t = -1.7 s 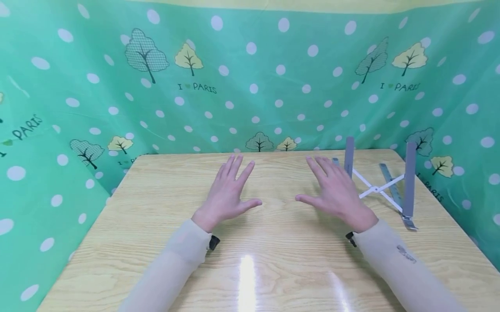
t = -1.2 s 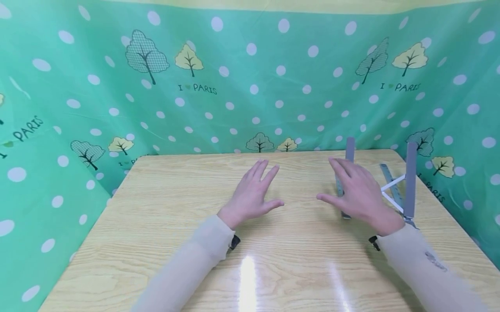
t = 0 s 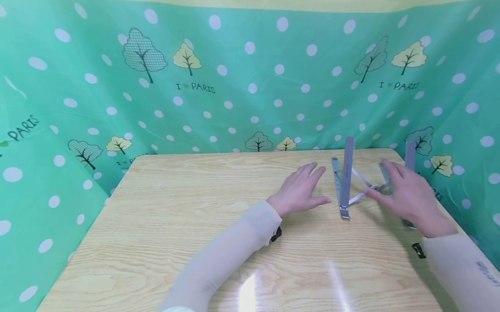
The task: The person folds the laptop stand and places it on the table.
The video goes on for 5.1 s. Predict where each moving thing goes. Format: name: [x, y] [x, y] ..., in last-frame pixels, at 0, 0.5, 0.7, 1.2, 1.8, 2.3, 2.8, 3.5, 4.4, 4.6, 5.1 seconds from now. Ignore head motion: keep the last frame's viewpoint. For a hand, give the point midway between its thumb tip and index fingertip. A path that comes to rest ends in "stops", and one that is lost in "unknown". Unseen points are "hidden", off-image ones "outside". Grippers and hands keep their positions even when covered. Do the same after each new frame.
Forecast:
gray folding laptop stand: [375, 188] [375, 188] [375, 188] [375, 187] [375, 188] [373, 188] [363, 190] [355, 189] [340, 188] [337, 188] [330, 188]
left hand: [327, 184] [333, 180] [338, 179] [343, 176] [344, 172] [342, 172] [333, 171] [324, 170] [309, 169] [306, 169] [300, 169]
right hand: [374, 175] [393, 171] [398, 169] [412, 164] [414, 165] [413, 167] [402, 168] [390, 167] [374, 166] [371, 165] [364, 165]

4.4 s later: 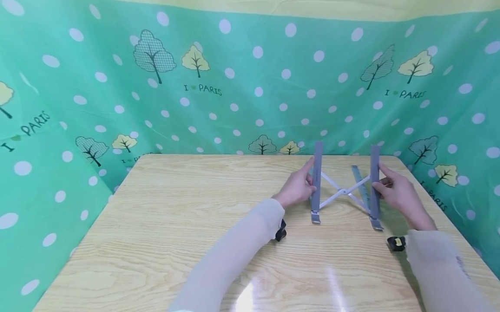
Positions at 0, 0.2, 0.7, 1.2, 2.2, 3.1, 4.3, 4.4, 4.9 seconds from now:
gray folding laptop stand: [345, 192] [341, 191] [335, 191] [329, 191] [320, 191] [309, 191] [292, 190] [290, 191] [284, 190]
left hand: [313, 172] [310, 172] [303, 172] [297, 173] [287, 174] [276, 174] [259, 174] [257, 174] [251, 175]
right hand: [378, 171] [374, 170] [368, 170] [361, 170] [351, 170] [339, 170] [320, 170] [319, 170] [312, 169]

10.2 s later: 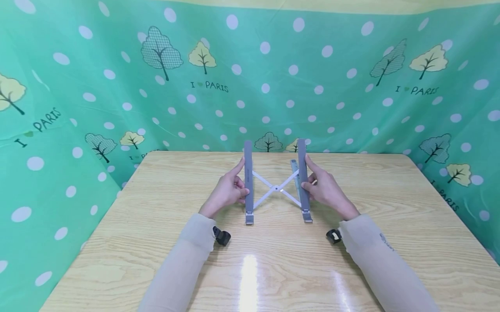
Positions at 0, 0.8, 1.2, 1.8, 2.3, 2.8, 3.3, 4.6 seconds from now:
left hand: [243, 175] [248, 177] [252, 178] [259, 179] [258, 179] [258, 179] [259, 178] [253, 211]
right hand: [302, 169] [285, 172] [278, 174] [271, 176] [273, 176] [274, 178] [273, 181] [278, 159]

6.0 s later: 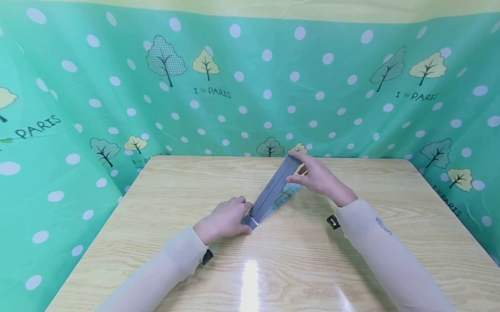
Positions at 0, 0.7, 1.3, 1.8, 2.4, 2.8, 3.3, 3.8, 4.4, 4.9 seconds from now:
gray folding laptop stand: [273, 191] [271, 191] [269, 189] [269, 188] [269, 189] [268, 191] [266, 196] [265, 202] [262, 206] [261, 206]
left hand: [249, 221] [239, 209] [233, 198] [231, 196] [228, 197] [229, 191] [235, 184] [242, 180] [249, 179] [250, 178]
right hand: [285, 166] [286, 170] [284, 174] [286, 172] [294, 170] [289, 182] [281, 195] [272, 203] [263, 206] [260, 207]

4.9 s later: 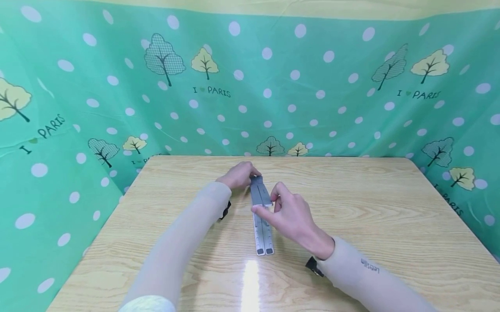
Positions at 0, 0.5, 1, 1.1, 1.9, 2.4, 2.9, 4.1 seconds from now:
left hand: [250, 178] [246, 178] [239, 194] [241, 197] [250, 212] [252, 215] [252, 215] [255, 203]

